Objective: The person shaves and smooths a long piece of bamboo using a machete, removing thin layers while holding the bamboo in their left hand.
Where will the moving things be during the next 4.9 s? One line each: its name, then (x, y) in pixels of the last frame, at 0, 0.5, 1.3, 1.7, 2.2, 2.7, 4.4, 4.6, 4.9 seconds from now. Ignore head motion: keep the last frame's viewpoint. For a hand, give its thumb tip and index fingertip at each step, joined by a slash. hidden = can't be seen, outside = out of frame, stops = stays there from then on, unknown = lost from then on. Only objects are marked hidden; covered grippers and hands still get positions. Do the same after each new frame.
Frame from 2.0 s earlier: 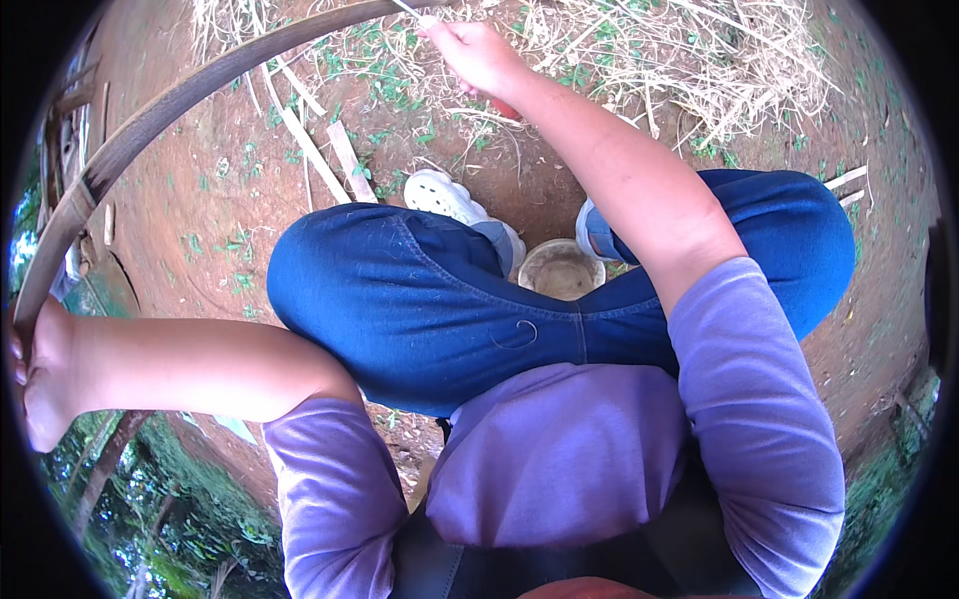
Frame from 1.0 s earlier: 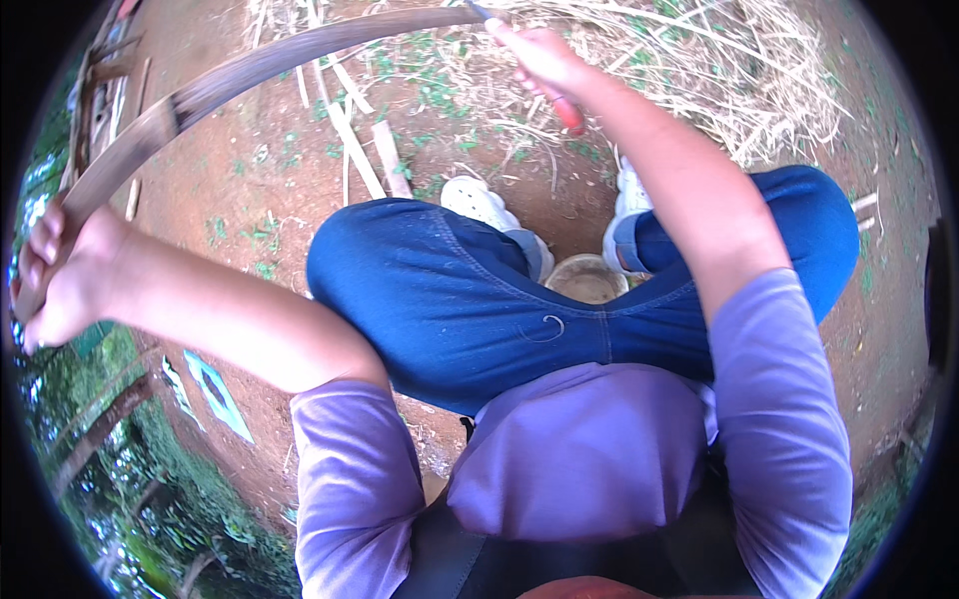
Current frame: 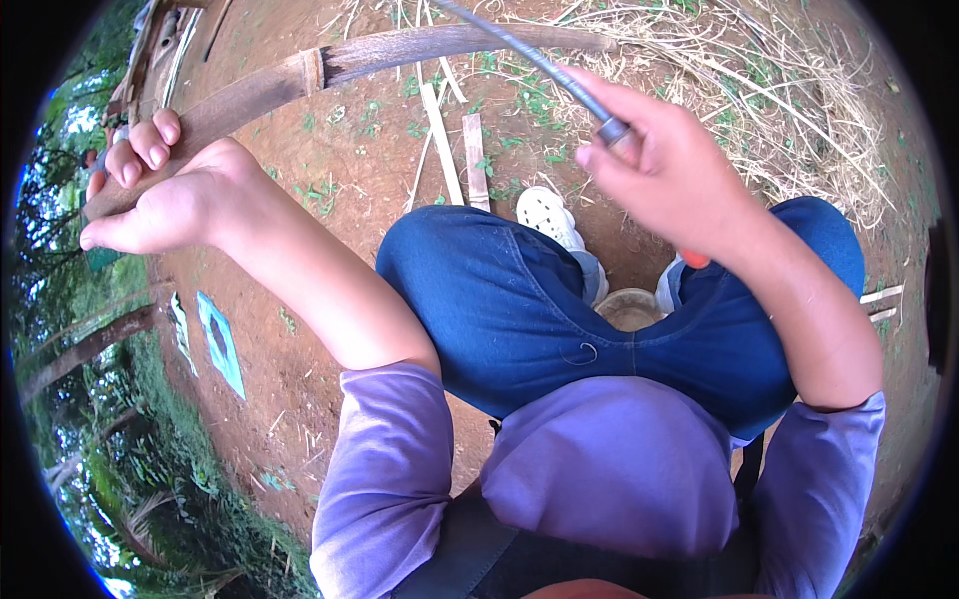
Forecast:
long bamboo strip: (357, 57) (358, 56) (367, 50) (368, 51) (374, 46) (372, 52) (377, 38) (374, 34) (353, 42)
machete with red-orange handle: (562, 78) (501, 107) (488, 146) (516, 118) (546, 94) (541, 127) (627, 87) (632, 86) (612, 86)
left hand: (85, 255)/(105, 181) (72, 206)/(110, 188) (72, 206)/(109, 190) (71, 213)/(104, 189) (75, 205)/(106, 193) (63, 209)/(105, 193) unknown
right hand: (594, 154)/(568, 81) (555, 189)/(483, 83) (556, 203)/(481, 95) (550, 190)/(482, 93) (566, 153)/(524, 72) (577, 169)/(530, 86) (633, 122)/(623, 96) (625, 112)/(612, 85) (612, 113)/(607, 91)

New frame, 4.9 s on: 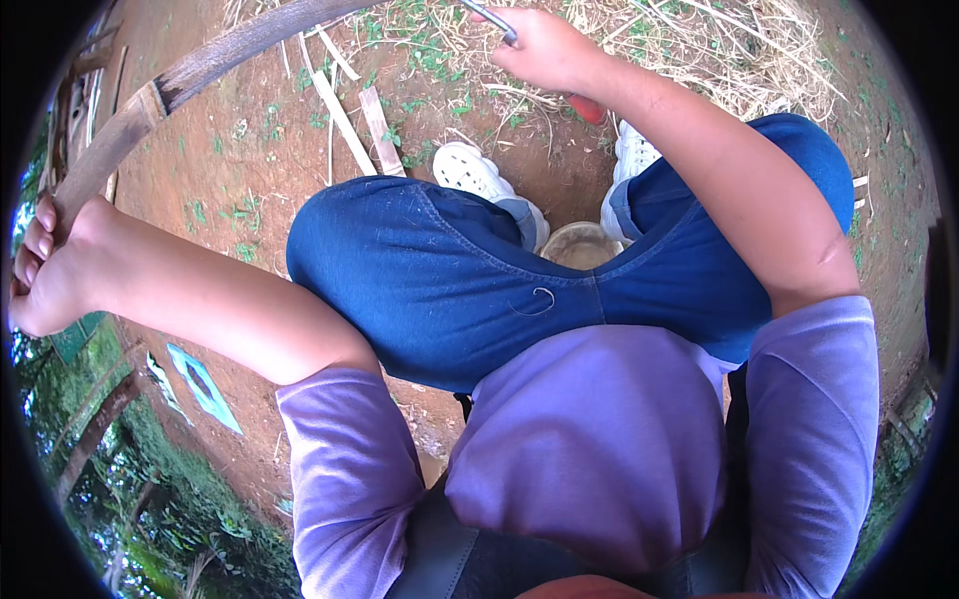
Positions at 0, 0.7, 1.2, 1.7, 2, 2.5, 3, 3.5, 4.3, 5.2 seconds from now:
long bamboo strip: (205, 63) (204, 69) (204, 63) (205, 50) (215, 23) (163, 112) (389, 224) (447, 217) (431, 179) (460, 154)
machete with red-orange handle: (496, 21) (506, 21) (542, 24) (555, 23) (562, 22) (592, 22) (577, 126) (518, 242) (521, 226) (532, 157)
right hand: (501, 48)/(493, 27) (509, 44)/(504, 23) (537, 51)/(543, 54) (554, 49)/(559, 60) (559, 44)/(572, 56) (615, 64)/(620, 61) (602, 212)/(579, 135) (576, 269)/(520, 206) (582, 278)/(524, 227) (589, 175)/(545, 140)

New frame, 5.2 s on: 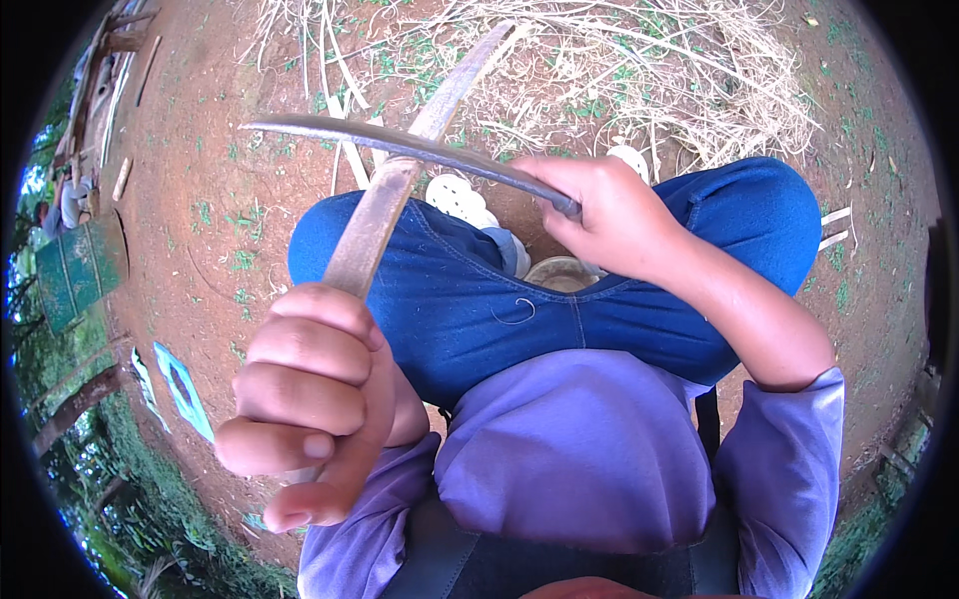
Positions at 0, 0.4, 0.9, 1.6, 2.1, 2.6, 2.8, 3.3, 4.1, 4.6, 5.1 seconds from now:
long bamboo strip: (423, 135) (394, 124) (318, 107) (282, 74) outside hidden outside outside outside outside outside
machete with red-orange handle: (502, 174) (534, 94) (508, 72) (539, 62) outside outside outside outside outside outside outside
left hand: (275, 544)/(312, 446) (195, 505)/(250, 417) (86, 382)/(126, 351) (29, 286)/(57, 281) unknown
right hand: (551, 190)/(513, 159) (547, 135)/(526, 117) (517, 94)/(499, 77) (543, 86)/(541, 83) (549, 25)/(577, 19) outside outside outside outside stops

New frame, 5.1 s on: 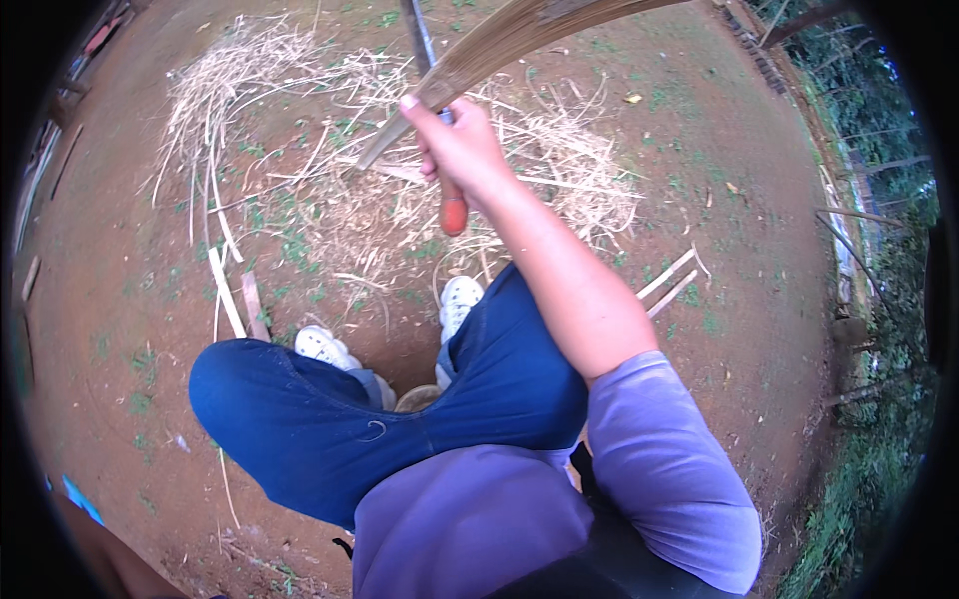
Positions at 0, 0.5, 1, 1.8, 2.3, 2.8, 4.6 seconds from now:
long bamboo strip: (472, 60) (485, 74) (464, 99) (397, 86) (438, 91) (190, 61) (176, 152)
machete with red-orange handle: (435, 82) (436, 83) (406, 95) (362, 79) (409, 85) (389, 99) (279, 233)
right hand: (405, 101)/(413, 118) (408, 109)/(415, 125) (388, 129)/(395, 140) (349, 131)/(363, 137) (378, 130)/(389, 139) (353, 135)/(374, 117) (317, 257)/(299, 239)

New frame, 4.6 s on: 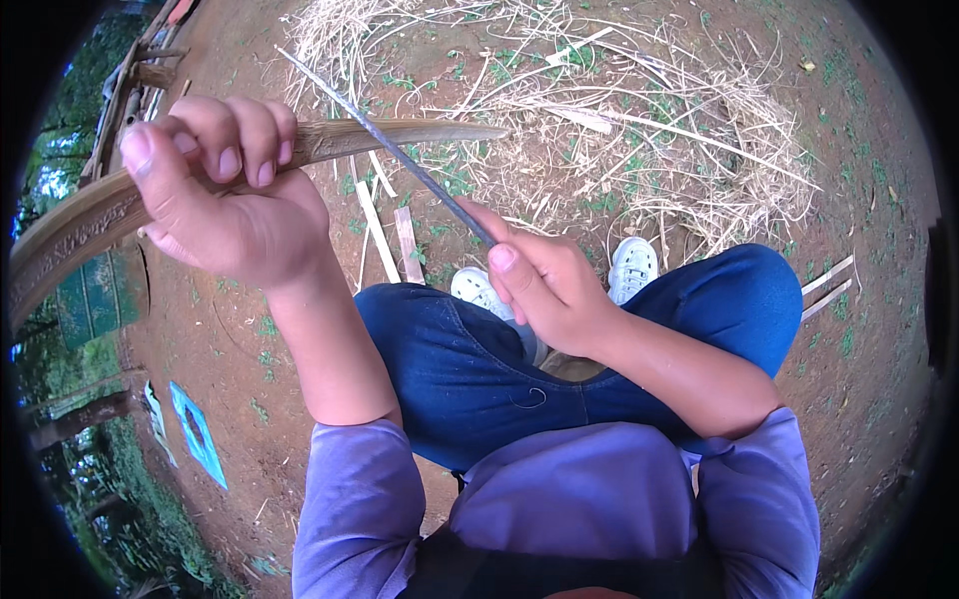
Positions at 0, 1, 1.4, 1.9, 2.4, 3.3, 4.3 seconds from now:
long bamboo strip: (292, 144) (293, 141) (285, 147) (291, 145) (301, 139) (322, 135) (302, 147)
machete with red-orange handle: (450, 204) (499, 169) (502, 195) (484, 195) (490, 191) (524, 191) (530, 195)
left hand: (125, 148)/(192, 157) (125, 141)/(181, 150) (123, 144)/(175, 156) (124, 145)/(179, 154) (119, 141)/(180, 145) (133, 132)/(193, 137) (130, 138)/(178, 151)
right hand: (500, 241)/(474, 208) (513, 201)/(508, 196) (507, 249)/(519, 244) (487, 257)/(515, 252) (500, 243)/(521, 241) (512, 237)/(529, 241) (531, 236)/(541, 239)

